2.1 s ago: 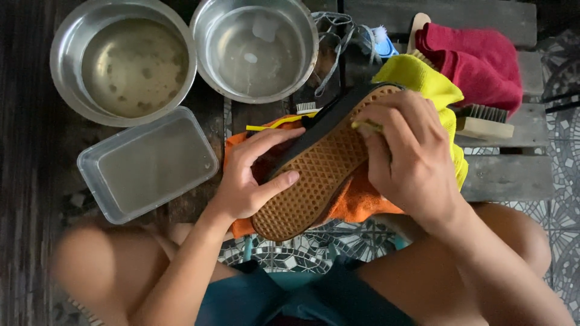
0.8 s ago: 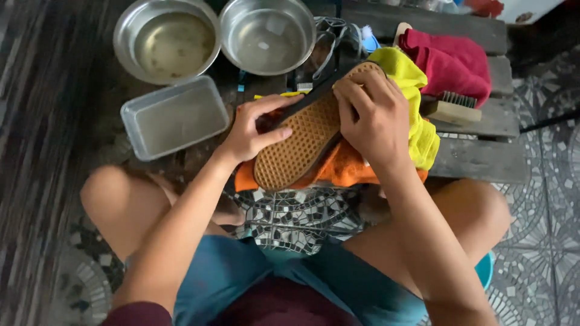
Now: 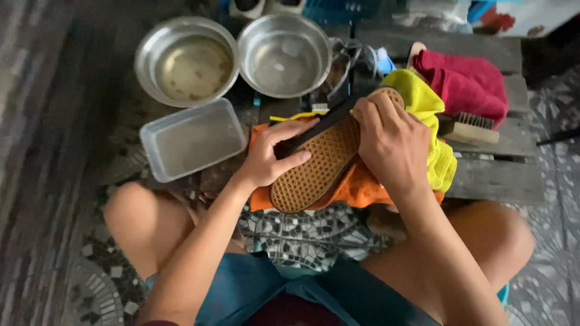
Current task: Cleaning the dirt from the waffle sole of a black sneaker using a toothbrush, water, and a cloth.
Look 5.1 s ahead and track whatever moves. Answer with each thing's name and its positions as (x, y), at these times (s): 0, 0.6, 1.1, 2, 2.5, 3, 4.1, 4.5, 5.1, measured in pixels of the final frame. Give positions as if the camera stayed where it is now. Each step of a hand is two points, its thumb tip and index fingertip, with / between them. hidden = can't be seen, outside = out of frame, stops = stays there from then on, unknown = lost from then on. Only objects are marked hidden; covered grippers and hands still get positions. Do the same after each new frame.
yellow cloth: (428, 118) (429, 107) (433, 108) (439, 96) (437, 94) (435, 109) (432, 109) (432, 111) (428, 98)
right hand: (362, 107)/(362, 110) (375, 99)/(370, 104) (363, 108)/(363, 110) (385, 89)/(379, 98) (378, 102)/(380, 105) (360, 117)/(354, 113) (361, 112)/(355, 111) (351, 118)/(344, 117) (386, 101)/(376, 95)

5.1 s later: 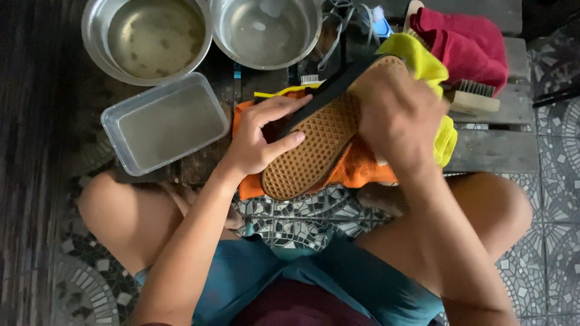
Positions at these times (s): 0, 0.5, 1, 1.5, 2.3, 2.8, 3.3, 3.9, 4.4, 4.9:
yellow cloth: (424, 77) (422, 60) (424, 94) (422, 99) (421, 100) (421, 100) (421, 99) (420, 103) stops
right hand: (381, 80)/(371, 74) (399, 88)/(391, 80) (350, 138)/(345, 142) (349, 136)/(349, 145) (331, 140)/(337, 147) (339, 140)/(337, 149) (355, 140)/(346, 147) (337, 154)/(331, 158) (347, 154)/(338, 164) (340, 148)/(337, 158)

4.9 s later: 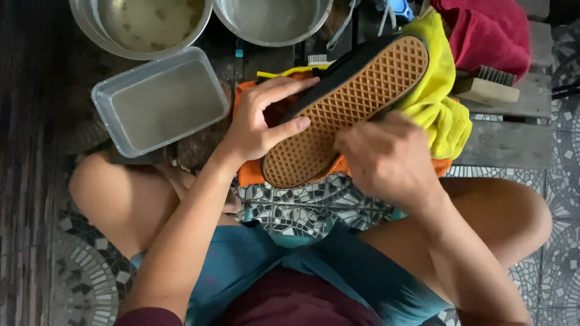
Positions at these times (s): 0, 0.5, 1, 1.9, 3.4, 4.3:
right hand: (347, 137)/(342, 147) (345, 130)/(343, 136) (348, 133)/(351, 135) (356, 142)/(351, 139) (335, 149)/(333, 147) (346, 138)/(347, 130)

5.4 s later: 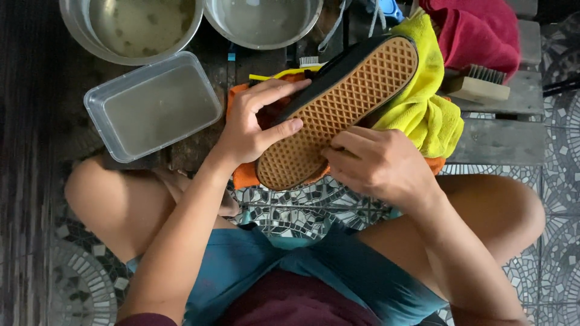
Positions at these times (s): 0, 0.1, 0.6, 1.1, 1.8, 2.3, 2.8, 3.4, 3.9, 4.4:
yellow cloth: (426, 95) (427, 93) (429, 62) (429, 83) (428, 76) (430, 74) (429, 73) (430, 75) (430, 74) (424, 64)
right hand: (326, 155)/(328, 154) (328, 151)/(335, 151) (426, 71)/(421, 74) (345, 126)/(348, 129) (352, 112)/(353, 115) (363, 104)/(360, 115) (359, 104)/(359, 118) (357, 113)/(348, 124) (362, 119)/(354, 128) (363, 112)/(363, 115)

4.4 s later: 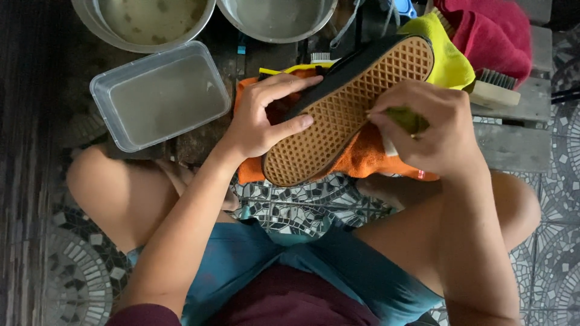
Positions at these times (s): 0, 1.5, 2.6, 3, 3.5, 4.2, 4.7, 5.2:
yellow cloth: (442, 65) (445, 74) (445, 63) (439, 54) (435, 101) (424, 106) (438, 61) (440, 90)
left hand: (312, 120)/(319, 79) (314, 120)/(319, 79) (310, 114)/(320, 79) (306, 111)/(318, 79) (307, 109)/(320, 78) (308, 104)/(319, 79) (306, 116)/(318, 80) (300, 146)/(326, 85)
right hand: (376, 112)/(376, 114) (364, 118)/(370, 122) (383, 96)/(387, 101) (420, 87)/(412, 85) (315, 135)/(313, 151) (309, 142)/(301, 151) (393, 71)/(406, 81) (433, 71)/(443, 60)

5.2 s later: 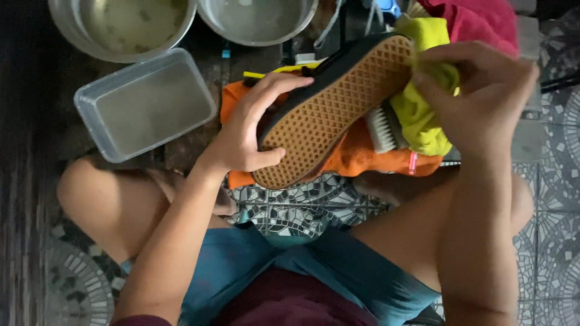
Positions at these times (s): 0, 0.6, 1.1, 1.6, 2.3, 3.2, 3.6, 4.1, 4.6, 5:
yellow cloth: (424, 86) (425, 84) (434, 61) (430, 56) (430, 58) (430, 66) stops
left hand: (285, 149)/(307, 86) (289, 122)/(304, 83) (288, 122)/(303, 84) (288, 121)/(303, 82) (294, 122)/(304, 81) (294, 123)/(304, 82) (288, 124)/(303, 83) stops
right hand: (416, 67)/(424, 55) (424, 65)/(417, 66) (388, 95)/(376, 104) (401, 103)/(381, 111) (382, 98)/(374, 104) (353, 116)/(355, 117) (363, 111)/(355, 117) (361, 106)/(360, 106) (359, 110)/(358, 121) (360, 112)/(355, 119)

